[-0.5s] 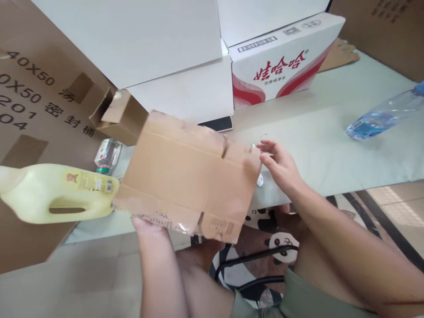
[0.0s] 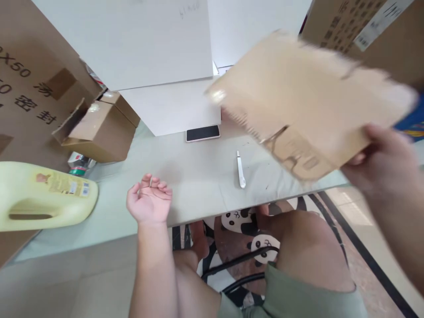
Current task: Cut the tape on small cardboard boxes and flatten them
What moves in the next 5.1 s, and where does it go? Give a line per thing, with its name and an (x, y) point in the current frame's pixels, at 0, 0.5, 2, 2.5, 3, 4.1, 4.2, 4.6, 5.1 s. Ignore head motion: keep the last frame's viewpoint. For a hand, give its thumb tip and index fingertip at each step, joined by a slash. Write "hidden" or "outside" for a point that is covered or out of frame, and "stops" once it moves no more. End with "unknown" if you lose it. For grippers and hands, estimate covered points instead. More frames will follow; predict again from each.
small brown cardboard box: (308, 102) (301, 86) stops
small brown cardboard box: (99, 133) (99, 133) (145, 212) (193, 193) (185, 179) (185, 168) (186, 168) (185, 170) (185, 166)
left hand: (137, 180)/(147, 178) (143, 181)/(150, 180) (97, 218)/(107, 202) (158, 185)/(162, 179) unknown
right hand: (354, 122)/(341, 134) (345, 65)/(352, 71) (192, 188)/(195, 158) (234, 181)/(226, 170) (228, 187)/(211, 181) (219, 187)/(214, 173) (219, 188)/(214, 176) (213, 198)/(213, 185) (224, 180)/(216, 179)

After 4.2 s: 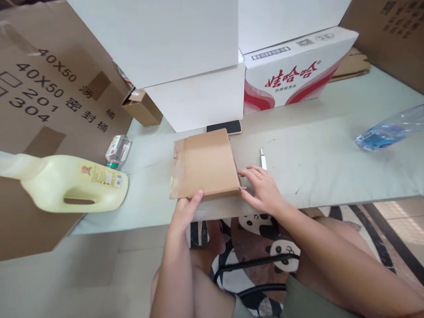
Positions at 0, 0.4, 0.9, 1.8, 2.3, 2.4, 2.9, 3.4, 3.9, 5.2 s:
left hand: (199, 187)/(196, 181) (180, 180)/(185, 176) (185, 180)/(190, 176) (189, 181)/(194, 177) (186, 181)/(188, 175) (184, 181)/(186, 175) (184, 181)/(186, 174) (188, 181)/(186, 175) (184, 181)/(187, 177) (193, 181)/(188, 172)
right hand: (241, 188)/(236, 175) (234, 199)/(234, 184) (247, 180)/(238, 178) (249, 174)/(241, 173) (241, 183)/(236, 176) (240, 183)/(235, 176) (242, 180)/(235, 178) (241, 180)/(238, 179) (245, 179)/(240, 176) (246, 179)/(241, 176)

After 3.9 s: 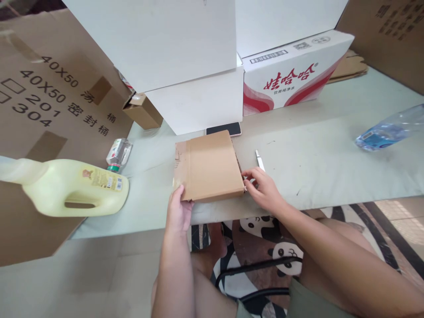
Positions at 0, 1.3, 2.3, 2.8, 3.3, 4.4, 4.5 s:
left hand: (185, 183)/(188, 180) (194, 183)/(189, 174) (195, 185)/(198, 178) stops

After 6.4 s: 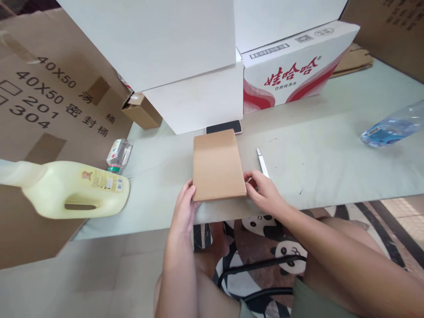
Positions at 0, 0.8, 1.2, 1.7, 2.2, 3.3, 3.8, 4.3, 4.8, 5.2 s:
small brown cardboard box: (219, 166) (218, 166) (218, 166) (219, 166) (219, 166) (219, 167) (219, 167) (219, 166) (216, 166) (210, 156)
left hand: (195, 184)/(197, 178) (195, 184)/(198, 179) (195, 184)/(198, 178) (195, 184)/(198, 179) (195, 185)/(198, 179) (194, 184)/(197, 179) (195, 184)/(198, 179) (195, 184)/(197, 179) (196, 185)/(196, 178) (192, 188)/(188, 178)

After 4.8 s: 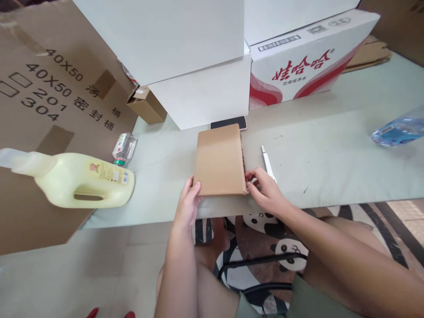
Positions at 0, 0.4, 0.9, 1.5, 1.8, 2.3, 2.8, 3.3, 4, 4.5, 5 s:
small brown cardboard box: (220, 162) (214, 152) (229, 138) (219, 147) (216, 149) (211, 155) (211, 163) (215, 173) stops
left hand: (200, 180)/(200, 173) (196, 183)/(191, 174) (197, 178)/(193, 169) (195, 170)/(195, 164) (191, 171)/(197, 168) (205, 180)/(203, 173) (192, 178)/(197, 174) (196, 185)/(184, 168) (180, 180)/(189, 172) (188, 178)/(190, 173) (187, 177)/(191, 172)
right hand: (248, 183)/(244, 179) (244, 185)/(239, 181) (250, 173)/(249, 157) (246, 159)/(240, 149) (243, 168)/(234, 154) (240, 169)/(229, 161) (245, 164)/(241, 157) (248, 163)/(243, 162) (246, 164)/(250, 155) (241, 170)/(240, 164) (237, 185)/(237, 184)

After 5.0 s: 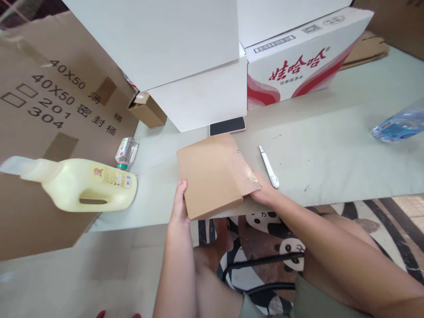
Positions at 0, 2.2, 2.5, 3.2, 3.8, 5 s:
small brown cardboard box: (215, 176) (227, 195) (225, 195) (206, 171) (209, 172) (220, 173)
left hand: (187, 179)/(192, 173) (192, 191)/(201, 193) unknown
right hand: (237, 184)/(237, 184) (251, 164)/(244, 162) (254, 161)/(248, 152) (249, 171)/(240, 179) (244, 185)/(240, 186) (274, 169)/(270, 158)

